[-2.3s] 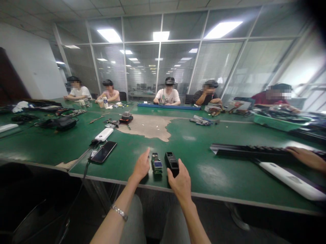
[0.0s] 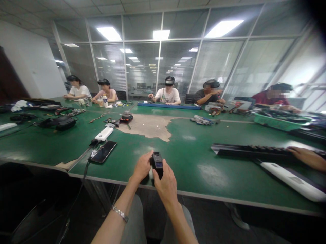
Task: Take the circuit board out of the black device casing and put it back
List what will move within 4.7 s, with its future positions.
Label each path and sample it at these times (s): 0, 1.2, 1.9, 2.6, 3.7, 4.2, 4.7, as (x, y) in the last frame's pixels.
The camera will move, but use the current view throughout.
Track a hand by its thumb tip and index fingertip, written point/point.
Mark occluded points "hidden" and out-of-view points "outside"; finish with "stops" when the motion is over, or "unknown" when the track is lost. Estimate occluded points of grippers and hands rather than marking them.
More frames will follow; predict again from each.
black device casing: (157, 165) (174, 159) (174, 164) (163, 158) (158, 165) (158, 165) (169, 155)
right hand: (157, 170)/(163, 159) (171, 164)/(181, 156) (172, 170)/(183, 160) (161, 164)/(171, 156) (156, 170)/(164, 160) (157, 171)/(164, 160) (167, 162)/(177, 152)

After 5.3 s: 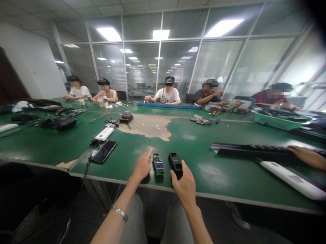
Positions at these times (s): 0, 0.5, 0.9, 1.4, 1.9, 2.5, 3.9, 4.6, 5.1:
black device casing: (175, 165) (176, 165) (163, 157) (158, 162) (158, 166) (158, 161) (174, 165) (161, 159) (158, 162)
right hand: (173, 170)/(183, 161) (174, 170)/(184, 162) (162, 163)/(171, 154) (157, 168)/(164, 158) (156, 171)/(165, 160) (157, 166)/(165, 156) (173, 171)/(182, 161) (160, 165)/(168, 156) (157, 168)/(165, 158)

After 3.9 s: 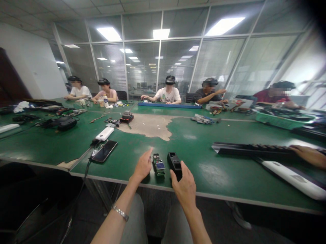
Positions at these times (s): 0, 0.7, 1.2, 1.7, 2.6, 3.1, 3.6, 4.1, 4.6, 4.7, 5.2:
black device casing: (175, 165) (162, 158) (159, 161) (158, 165) (157, 165) (163, 156) (175, 164) (175, 166) (175, 166) (175, 164) (159, 158)
right hand: (173, 171)/(182, 161) (160, 165)/(169, 155) (157, 168)/(165, 158) (157, 171)/(165, 161) (154, 171)/(163, 160) (161, 162)/(170, 152) (174, 169)/(182, 161) (173, 172)/(185, 161) (173, 171)/(182, 162) (174, 169)/(183, 162) (157, 165)/(165, 156)

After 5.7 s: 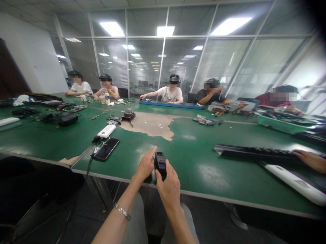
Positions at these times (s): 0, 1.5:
black device casing: (160, 164) (170, 154)
right hand: (159, 171)/(167, 160) (169, 161)/(178, 151)

